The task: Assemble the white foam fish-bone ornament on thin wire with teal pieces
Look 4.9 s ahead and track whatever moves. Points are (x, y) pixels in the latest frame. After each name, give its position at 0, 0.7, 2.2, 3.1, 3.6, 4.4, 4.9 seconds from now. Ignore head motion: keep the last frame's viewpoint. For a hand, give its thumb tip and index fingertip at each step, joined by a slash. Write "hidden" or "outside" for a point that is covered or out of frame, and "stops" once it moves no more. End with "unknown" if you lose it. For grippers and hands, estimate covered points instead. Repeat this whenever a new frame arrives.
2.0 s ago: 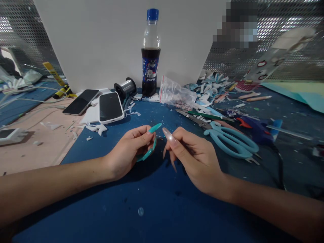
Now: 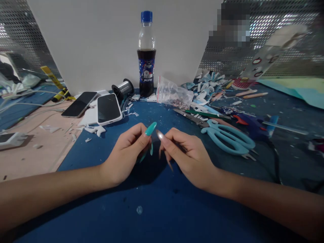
thin wire with small beads: (155, 139) (156, 142) (154, 153) (154, 156) (153, 158) (154, 156) (153, 148)
left hand: (152, 131)/(144, 144) (148, 132)/(142, 143) (146, 130)/(143, 137) (150, 134)/(146, 141) (151, 136)/(147, 143) (149, 132)/(146, 141) (147, 141)/(144, 151)
right hand: (161, 139)/(167, 156) (171, 122)/(166, 132) (167, 153)/(166, 151) (163, 159)/(156, 157) (163, 158)/(157, 157) (163, 154)/(161, 155) (159, 143)/(159, 166)

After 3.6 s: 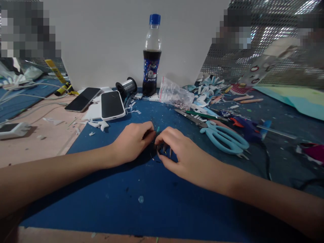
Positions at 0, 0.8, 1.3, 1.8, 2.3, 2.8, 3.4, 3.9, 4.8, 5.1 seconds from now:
thin wire with small beads: (155, 153) (156, 151) (158, 143) (177, 140) (187, 146) (169, 139) (164, 140) stops
left hand: (153, 132)/(150, 139) (153, 129)/(149, 137) (152, 136)/(149, 145) (140, 116)/(141, 126) (141, 123)/(139, 129) (130, 106)/(127, 112) (142, 121)/(137, 122) (141, 126)/(140, 129) (157, 135)/(155, 148) (153, 134)/(150, 145)
right hand: (165, 153)/(160, 152) (164, 150)/(163, 150) (163, 138)/(163, 159) (184, 122)/(184, 140) (195, 112)/(189, 129) (174, 118)/(177, 134) (167, 121)/(173, 134) (167, 121)/(173, 136) (173, 132)/(173, 146) (173, 131)/(173, 144)

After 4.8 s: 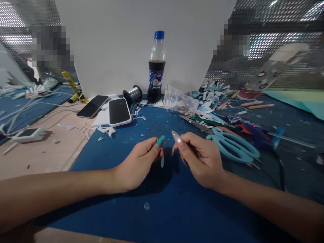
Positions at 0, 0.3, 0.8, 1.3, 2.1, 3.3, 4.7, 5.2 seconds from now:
thin wire with small beads: (170, 146) (169, 146) (186, 157) (193, 154) (171, 141) (163, 142) (162, 141) (161, 140)
left hand: (162, 142)/(161, 155) (158, 141)/(155, 152) (161, 149)/(156, 154) (160, 148)/(155, 154) (158, 135)/(153, 144) (163, 139)/(157, 147) (161, 131)/(154, 144) (157, 128)/(149, 141)
right hand: (177, 140)/(178, 154) (178, 138)/(178, 152) (182, 123)/(183, 138) (177, 123)/(176, 131) (178, 130)/(175, 144) (170, 144)/(170, 157) stops

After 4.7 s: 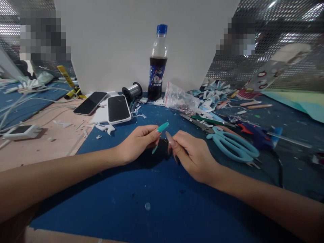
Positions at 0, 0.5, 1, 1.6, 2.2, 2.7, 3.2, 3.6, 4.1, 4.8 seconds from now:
thin wire with small beads: (164, 140) (162, 138) (162, 139) (162, 140) (164, 142) (197, 155) stops
left hand: (163, 129)/(155, 143) (159, 126)/(150, 140) (155, 126)/(147, 140) (157, 132)/(150, 145) (157, 134)/(152, 145) (182, 236)/(193, 186) (170, 165)/(166, 137) (166, 158)/(164, 131) unknown
right hand: (172, 141)/(174, 154) (171, 141)/(173, 155) (169, 140)/(175, 156) (167, 147)/(173, 159) (172, 149)/(174, 160) (191, 114)/(189, 131) (188, 115)/(191, 131) (188, 116)/(190, 132) stops

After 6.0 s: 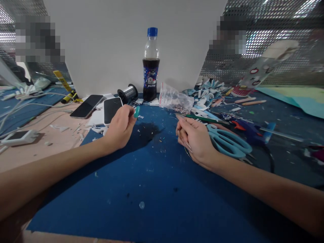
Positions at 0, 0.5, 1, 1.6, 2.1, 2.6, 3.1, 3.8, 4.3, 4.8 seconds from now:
thin wire with small beads: (187, 152) (188, 152) (167, 142) (159, 143) (158, 143) (158, 143) (158, 143) (159, 142) (157, 145) (157, 148)
left hand: (134, 114)/(135, 118) (143, 142)/(143, 144) (155, 134)/(151, 143) (156, 135)/(150, 146) (156, 135)/(151, 146) (156, 135)/(151, 146) (156, 134)/(151, 146) (157, 136)/(153, 148) (154, 133)/(156, 151) (156, 136)/(150, 152)
right hand: (178, 117)/(182, 130) (178, 116)/(182, 131) (174, 140)/(176, 156) (166, 146)/(170, 164) (166, 147)/(171, 163) (165, 146)/(171, 163) (165, 146)/(170, 162) (164, 146)/(171, 159) (162, 149)/(166, 159) (159, 153)/(162, 159)

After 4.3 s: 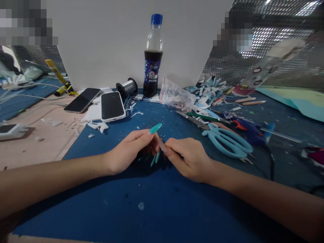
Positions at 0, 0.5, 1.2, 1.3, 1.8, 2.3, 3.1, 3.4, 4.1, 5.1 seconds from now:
thin wire with small beads: (158, 144) (158, 147) (166, 155) (166, 155) (163, 159) (162, 157) (166, 171) (168, 170) (169, 172) (171, 171)
left hand: (156, 130)/(157, 150) (158, 134)/(151, 151) (147, 129)/(140, 141) (147, 127)/(138, 140) (152, 135)/(144, 143) (154, 135)/(149, 143) (161, 145)/(158, 150) (159, 146)/(159, 150) (161, 144)/(156, 152) (164, 148)/(158, 154)
right hand: (164, 148)/(168, 159) (161, 152)/(163, 158) (177, 124)/(170, 137) (173, 123)/(172, 136) (192, 173)/(177, 152) (185, 169)/(177, 149) (177, 167)/(177, 149) (176, 168)/(177, 150) (174, 165)/(174, 151) (192, 158)/(195, 157)

